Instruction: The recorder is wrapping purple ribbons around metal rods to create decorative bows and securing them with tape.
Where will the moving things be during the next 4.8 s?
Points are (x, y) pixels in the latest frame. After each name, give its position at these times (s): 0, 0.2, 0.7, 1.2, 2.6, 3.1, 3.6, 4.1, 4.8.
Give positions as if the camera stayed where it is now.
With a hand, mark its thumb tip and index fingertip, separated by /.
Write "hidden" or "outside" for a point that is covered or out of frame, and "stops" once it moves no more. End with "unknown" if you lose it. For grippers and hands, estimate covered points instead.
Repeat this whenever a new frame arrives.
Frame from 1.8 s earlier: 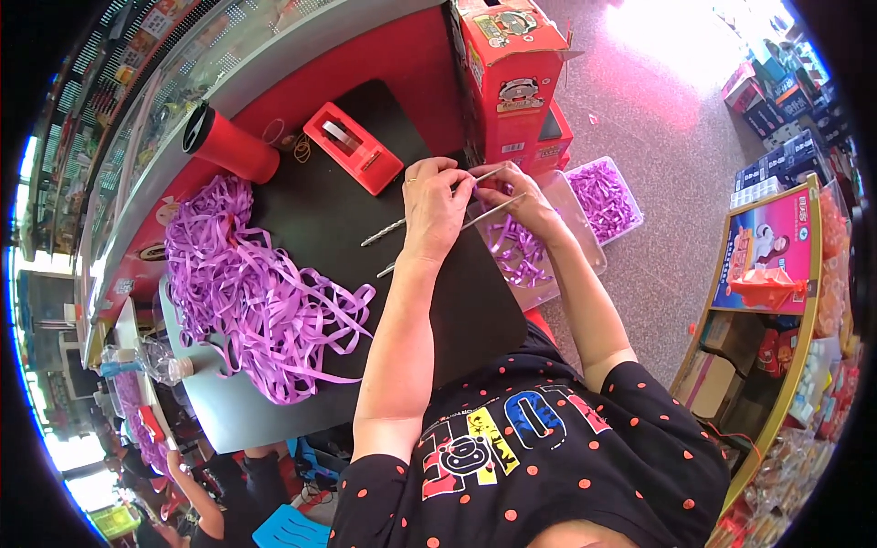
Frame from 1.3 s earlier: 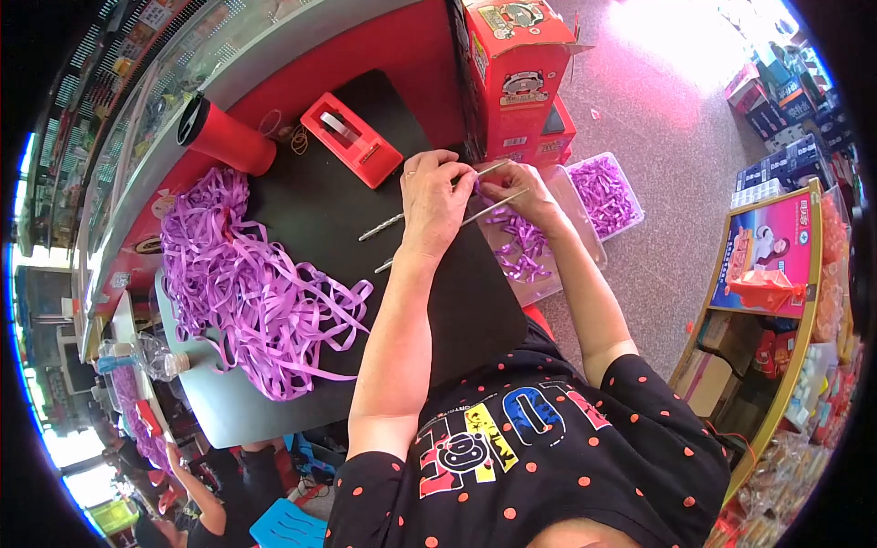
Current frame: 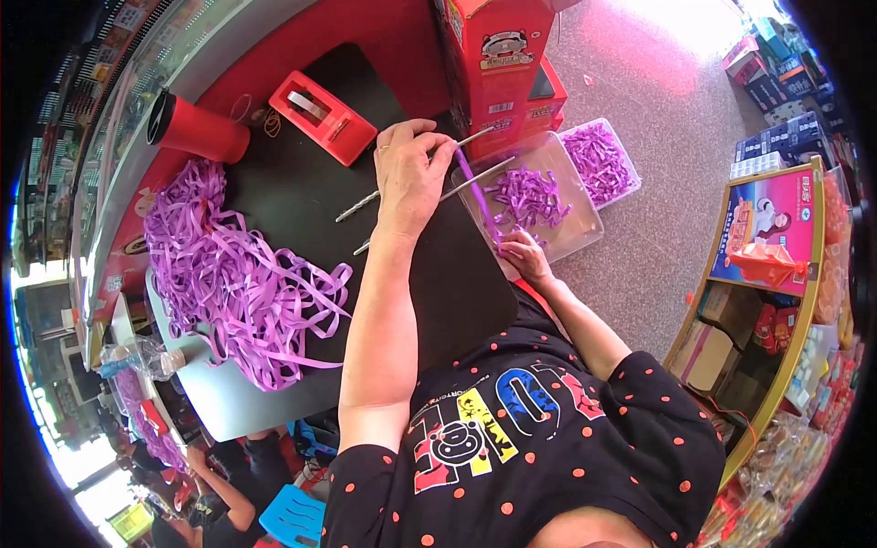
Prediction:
purple ribbon: (478, 195) (488, 205) (510, 246) (522, 255) (487, 162) (490, 204) (489, 204) (460, 141) (473, 157)
left hand: (450, 146)/(444, 142) (456, 147)/(449, 144) (460, 147)/(453, 143) (463, 146)/(455, 142) (457, 155)/(461, 140) (449, 156)/(453, 142) (447, 156)/(452, 142) (450, 155)/(448, 149) (448, 153)/(439, 136)
right hand: (500, 255)/(500, 246) (518, 274)/(517, 266) (549, 348)/(552, 341) (576, 364)/(577, 348) (475, 132)/(459, 121) (554, 254)/(535, 231) (550, 285)/(537, 221) (469, 68)/(446, 63) (496, 139)/(479, 145)

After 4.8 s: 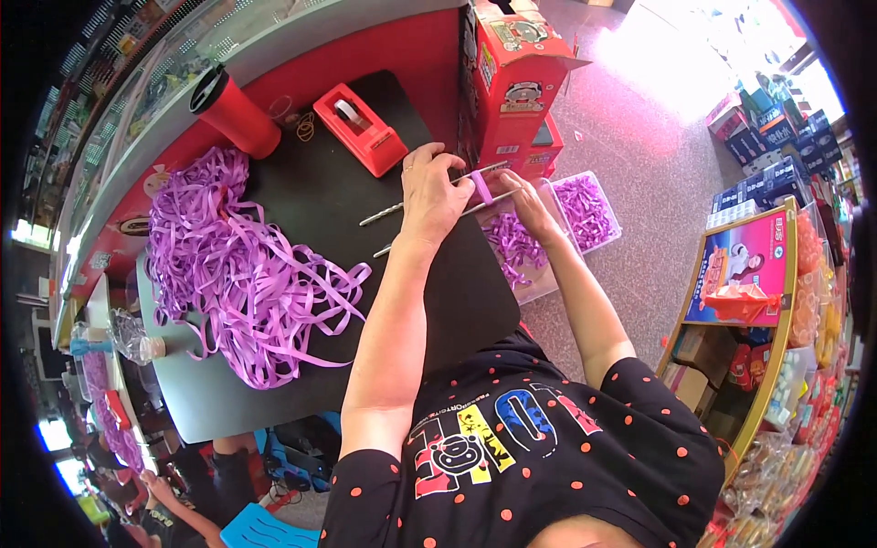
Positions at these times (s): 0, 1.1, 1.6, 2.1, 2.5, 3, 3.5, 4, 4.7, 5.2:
purple ribbon: (482, 188) (471, 172) (469, 168) (472, 174) (477, 184) (479, 191) (482, 188) stops
left hand: (463, 180)/(457, 165) (460, 183)/(448, 167) (461, 185)/(449, 168) (462, 184)/(467, 167) (463, 183)/(467, 170) (460, 180)/(464, 164) (491, 212)/(494, 198) (476, 199)/(518, 193) (471, 204)/(505, 190) unknown
right hand: (503, 175)/(486, 179) (487, 121)/(464, 123) (480, 116)/(457, 105) (479, 116)/(460, 106) (485, 127)/(462, 123) (516, 212)/(501, 201) (514, 198)/(512, 198) (510, 186)/(513, 182) (390, 102)/(392, 105) (373, 116)/(385, 122)

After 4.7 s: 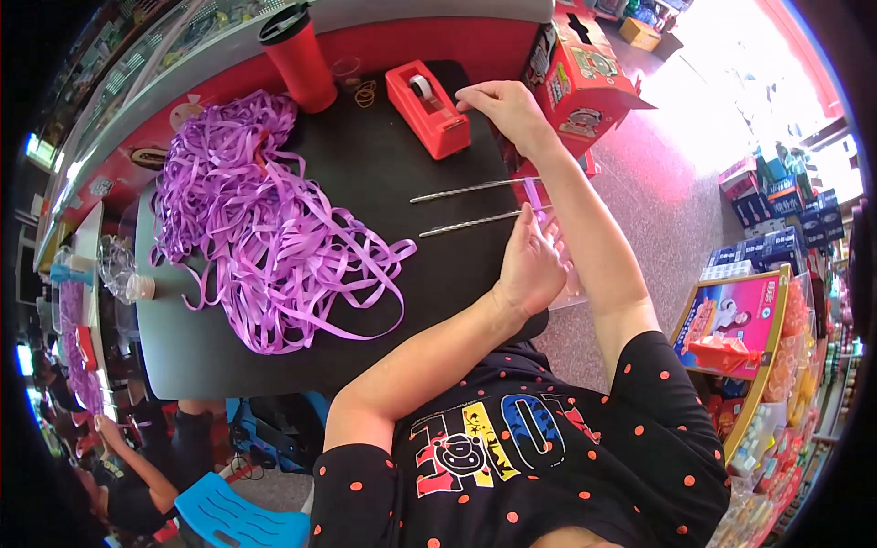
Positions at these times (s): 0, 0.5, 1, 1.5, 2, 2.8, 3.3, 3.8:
piece of clear tape: hidden (436, 102) (451, 96) (453, 114) (455, 119) (464, 136) (557, 217) hidden
right hand: (465, 92)/(463, 95) (442, 101)/(451, 110) (457, 90)/(464, 99) (468, 113)/(469, 124) (467, 122)/(472, 130) (474, 132)/(481, 136) (569, 220)/(567, 223) (578, 225)/(570, 222)

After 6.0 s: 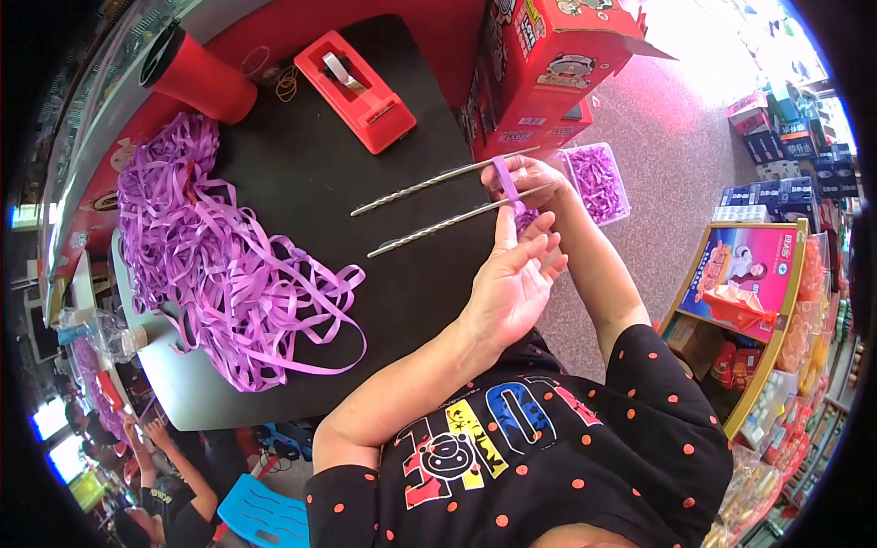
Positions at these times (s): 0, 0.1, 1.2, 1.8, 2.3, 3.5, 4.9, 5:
purple ribbon: (508, 184) (506, 183) (506, 181) (507, 180) (508, 184) (502, 181) (527, 177) (527, 171)
left hand: (542, 236)/(516, 198) (542, 236)/(517, 198) (542, 239)/(516, 195) (537, 236)/(514, 196) (543, 236)/(519, 197) (549, 233)/(516, 188) (560, 235)/(545, 193) (554, 261)/(543, 205)
right hand: (510, 177)/(479, 174) (510, 181)/(477, 178) (520, 171)/(508, 178) (523, 166)/(513, 169) (500, 182)/(484, 184) (511, 176)/(497, 169) (510, 155)/(501, 142) (506, 157)/(500, 151)

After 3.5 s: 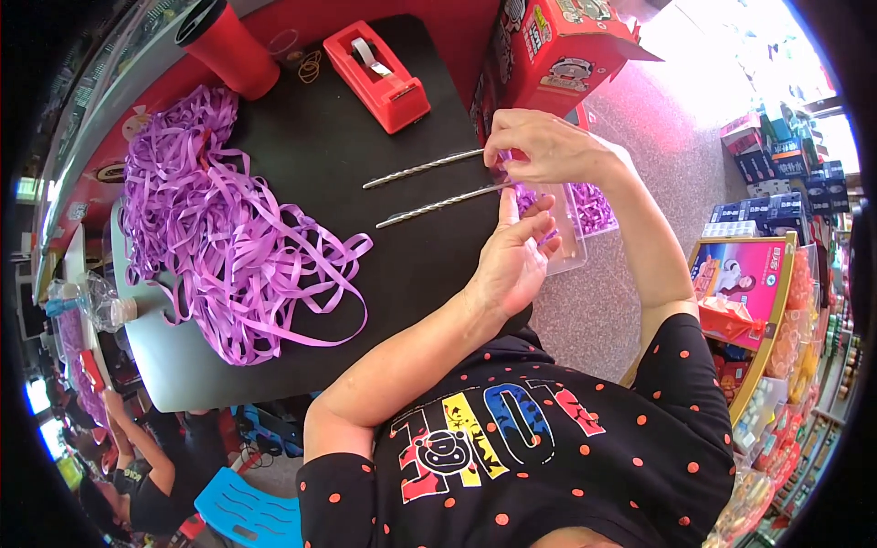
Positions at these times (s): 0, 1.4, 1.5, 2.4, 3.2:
purple ribbon: (504, 169) (527, 168) (526, 164) hidden hidden
purple ribbon: hidden hidden hidden (240, 223) (548, 260)
left hand: (547, 215)/(516, 179) (558, 216)/(544, 180) (554, 234)/(542, 189) (242, 226)/(235, 222) (603, 217)/(598, 191)
right hand: (513, 164)/(500, 157) (512, 148)/(504, 136) (508, 150)/(502, 145) (568, 229)/(564, 218) (635, 204)/(628, 189)

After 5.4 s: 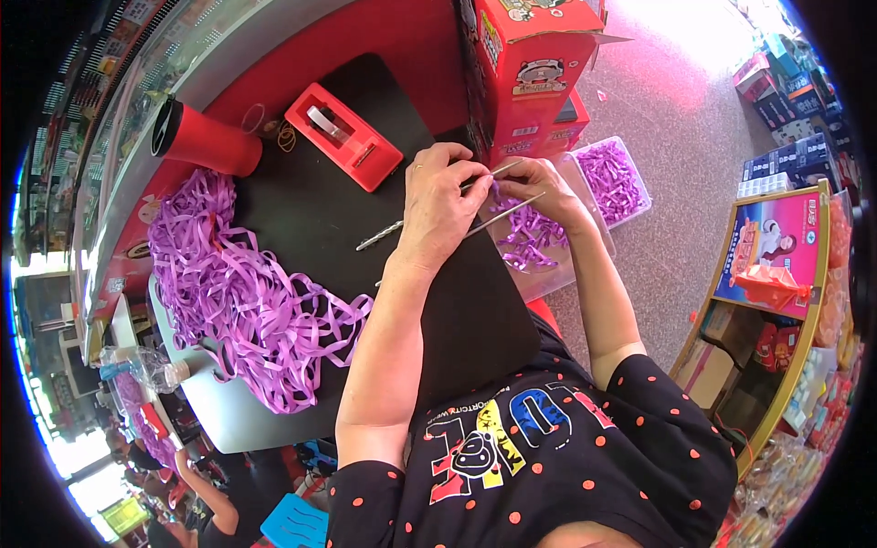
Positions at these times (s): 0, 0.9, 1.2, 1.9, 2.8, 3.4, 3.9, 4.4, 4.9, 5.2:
purple ribbon: (495, 188) (492, 202) (490, 206) (492, 208) (541, 271) (547, 279) (533, 178) (469, 133) (508, 188) (520, 225)
right hand: (497, 190)/(490, 179) (508, 214)/(506, 211) (505, 216)/(505, 212) (500, 241)/(503, 237) (576, 369)/(585, 365) (592, 380)/(597, 370) (686, 161)/(614, 32) (439, 37)/(429, 44) (522, 206)/(506, 195) (583, 279)/(567, 255)

